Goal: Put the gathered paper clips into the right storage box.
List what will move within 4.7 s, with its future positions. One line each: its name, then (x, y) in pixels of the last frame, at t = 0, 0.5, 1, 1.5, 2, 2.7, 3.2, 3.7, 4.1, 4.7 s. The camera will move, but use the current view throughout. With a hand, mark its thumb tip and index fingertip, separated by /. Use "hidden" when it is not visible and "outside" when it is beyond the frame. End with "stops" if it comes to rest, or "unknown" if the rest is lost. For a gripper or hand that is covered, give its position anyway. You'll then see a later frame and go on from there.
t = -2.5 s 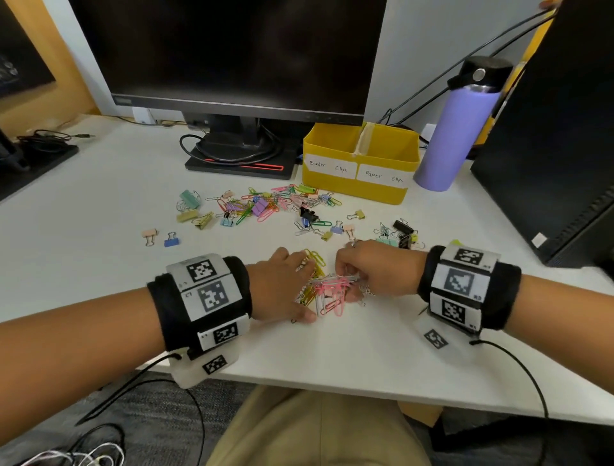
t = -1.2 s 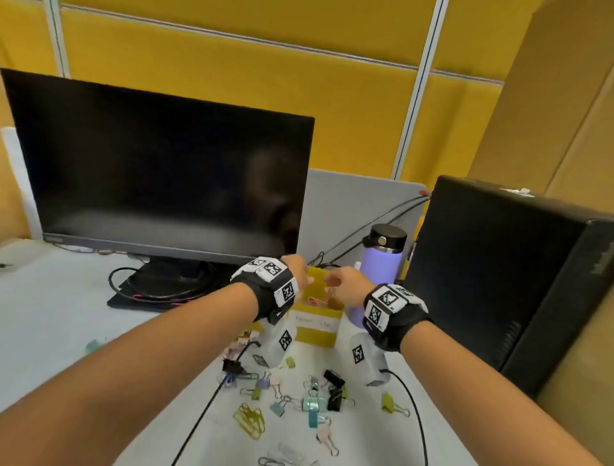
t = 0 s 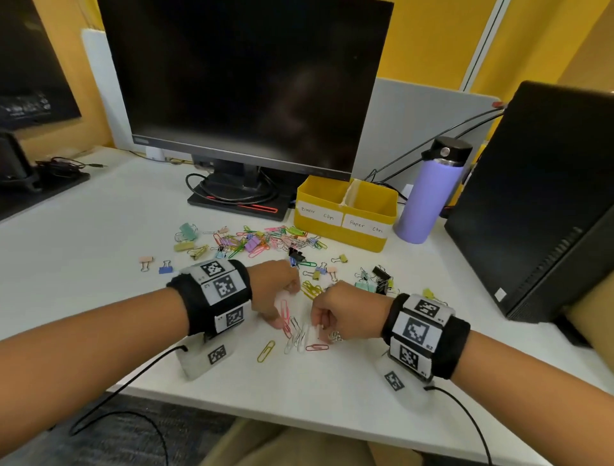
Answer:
small bunch of mixed paper clips: (293, 325) (299, 332) (299, 332) (305, 330) (315, 320) (376, 195) hidden hidden hidden hidden
left hand: (287, 324)/(298, 289) (293, 329)/(305, 294) (286, 362)/(286, 310) (317, 355)/(297, 302) (288, 308)/(290, 298) (372, 186)/(370, 194) (371, 205)/(366, 207) (335, 292)/(333, 274) (319, 279)/(325, 275) (281, 260)/(306, 265)
right hand: (329, 323)/(314, 322) (374, 314)/(367, 296) (317, 317)/(310, 286) (340, 347)/(324, 299) (340, 312)/(325, 313) (376, 197)/(385, 198) (382, 270)/(369, 267) (391, 283)/(384, 282) (372, 291)/(377, 292) (355, 270)/(345, 278)

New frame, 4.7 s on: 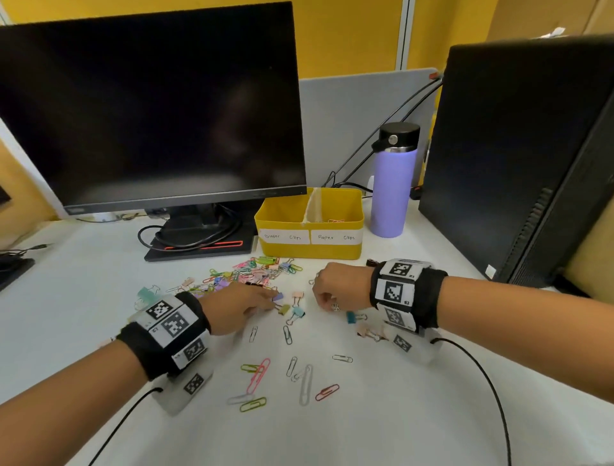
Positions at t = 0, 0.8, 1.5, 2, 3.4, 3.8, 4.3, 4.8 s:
bunch of green, pink and silver paper clips: (288, 380) (288, 380) (288, 380) (288, 380) (288, 380) (288, 370) (265, 381) (276, 362)
blue binder clip: hidden (242, 295) (242, 295) (241, 296) (203, 306) stops
left hand: (253, 302)/(282, 298) (205, 312)/(226, 286) (225, 297)/(239, 282) (239, 295)/(231, 296) (253, 371)/(252, 332) (282, 356)/(290, 332) (265, 405)/(252, 382) (275, 379)/(263, 344)
right hand: (332, 291)/(325, 301) (330, 297)/(310, 282) (341, 310)/(311, 289) (265, 297)/(246, 299) (334, 353)/(325, 330) (315, 360)/(316, 331) (287, 383)/(284, 362) (284, 380)/(262, 349)

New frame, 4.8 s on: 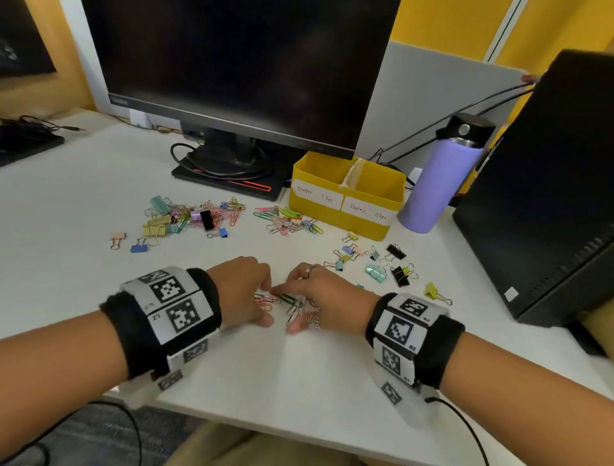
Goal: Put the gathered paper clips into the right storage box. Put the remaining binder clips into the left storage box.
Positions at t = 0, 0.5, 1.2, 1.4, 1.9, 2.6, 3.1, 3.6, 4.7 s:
bunch of green, pink and silver paper clips: (285, 303) (299, 301) (328, 239) (380, 160) hidden hidden hidden hidden hidden
silver paper clip: hidden hidden (282, 306) (282, 306) (282, 306) (270, 306) (247, 300) (245, 303) hidden
left hand: (274, 321)/(270, 286) (267, 298)/(260, 288) (270, 270)/(263, 273) (326, 194)/(315, 203) (373, 177)/(372, 157) (267, 298)/(275, 300) (242, 282)/(252, 273) (230, 328)/(229, 324) (341, 152)/(339, 157)
right hand: (283, 325)/(268, 290) (301, 308)/(295, 290) (328, 240)/(326, 239) (377, 169)/(377, 169) (378, 219)/(368, 220) (309, 321)/(307, 319) (291, 327)/(301, 329) (251, 300)/(247, 290) (383, 180)/(376, 173)

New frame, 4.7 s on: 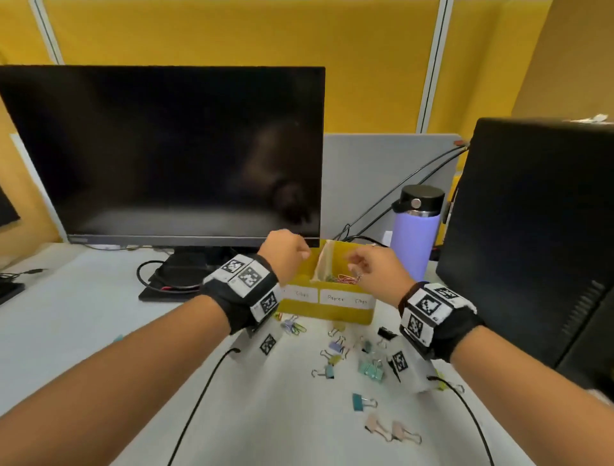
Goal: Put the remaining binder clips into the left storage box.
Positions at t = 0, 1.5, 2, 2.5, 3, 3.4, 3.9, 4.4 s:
black binder clip: (174, 355) (174, 355) (174, 355) (174, 355) (183, 378) (192, 399) (206, 406) (220, 413)
purple binder clip: hidden hidden hidden hidden hidden (170, 348) (170, 348) (175, 365)
left hand: (303, 250)/(304, 253) (207, 425)/(199, 408) (187, 406)/(175, 413) (103, 391)/(126, 348) (64, 367)/(104, 344) (147, 378)/(152, 343) (131, 365)/(137, 348) (159, 364)/(164, 357)
right hand: (353, 267)/(344, 260) (289, 379)/(280, 391) (268, 388)/(273, 395) (183, 350)/(169, 332) (172, 370)/(151, 371) (194, 386)/(167, 388) (159, 412)/(183, 407) (171, 366)/(164, 353)

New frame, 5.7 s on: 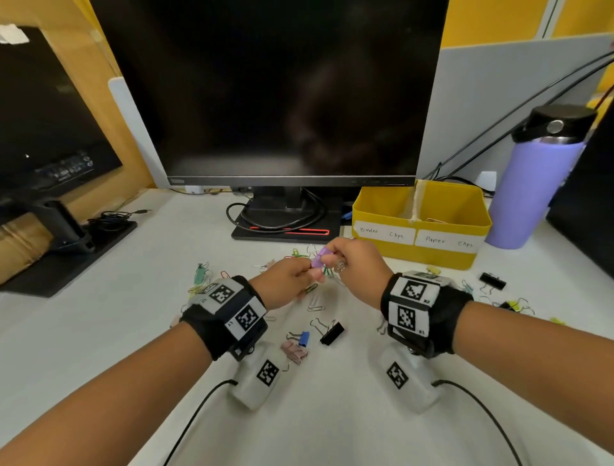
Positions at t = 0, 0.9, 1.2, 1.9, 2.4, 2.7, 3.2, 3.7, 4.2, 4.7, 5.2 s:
purple binder clip: (321, 258) (413, 314) (412, 313) (410, 308) stops
purple binder clip: hidden hidden (274, 281) (264, 278) (299, 260) (308, 237) (304, 233) (330, 272) (393, 273) stops
red paper clip: hidden hidden hidden hidden hidden (238, 248) (238, 248) (238, 248) (244, 259) (299, 233) (364, 203)
bunch of red and pink paper clips: hidden hidden hidden hidden hidden hidden (289, 252) (289, 252) (291, 255) (323, 260) (393, 226)
left hand: (320, 269)/(323, 281) (300, 288)/(292, 298) (259, 269)/(258, 277) (232, 266)/(240, 261) (265, 288)/(253, 275) (258, 287)/(254, 278) (290, 252)/(308, 261) (271, 291)/(290, 278) (254, 268)/(237, 258) (256, 284)/(247, 270) (256, 287)/(263, 281)
right hand: (324, 255)/(321, 256) (412, 304)/(404, 296) (333, 291)/(324, 277) (262, 278)/(266, 275) (302, 270)/(315, 269) (316, 257)/(320, 247) (308, 248)/(309, 232) (327, 281)/(324, 268) (281, 266)/(310, 265) (331, 279)/(326, 280) (388, 247)/(384, 253)

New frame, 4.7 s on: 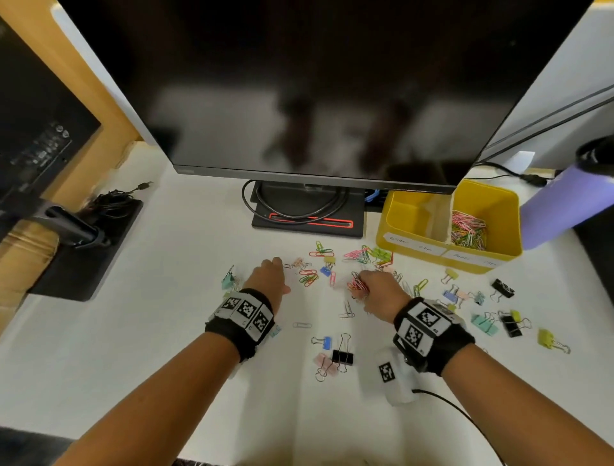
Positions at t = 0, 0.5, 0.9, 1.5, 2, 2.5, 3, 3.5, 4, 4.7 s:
purple binder clip: (428, 319) (428, 319) (428, 319) (428, 319) (428, 360) (418, 358) (418, 358) (421, 361) (426, 363) (435, 364)
red paper clip: (330, 246) (403, 228) (475, 210) hidden hidden hidden hidden hidden hidden hidden
bunch of red and pink paper clips: (358, 285) (435, 276) (506, 229) hidden hidden hidden hidden hidden hidden hidden
lime green binder clip: (381, 254) (381, 254) (381, 254) (381, 254) (381, 254) (375, 254) (370, 254) (275, 336) hidden hidden
left hand: (286, 284)/(274, 266) (288, 289)/(291, 277) (471, 211)/(461, 225) (411, 289)/(411, 281) (412, 348)/(420, 341) (365, 264)/(380, 242) (362, 245)/(364, 245) (265, 325)/(266, 301) (266, 309)/(272, 272) (274, 302)/(266, 273)
right hand: (361, 292)/(357, 294) (423, 282)/(418, 285) (490, 229)/(488, 233) (471, 332)/(442, 334) (454, 307)/(450, 306) (393, 272)/(390, 268) (411, 275)/(395, 275) (443, 343)/(400, 345) (363, 329)/(338, 313) (328, 264)/(323, 255)

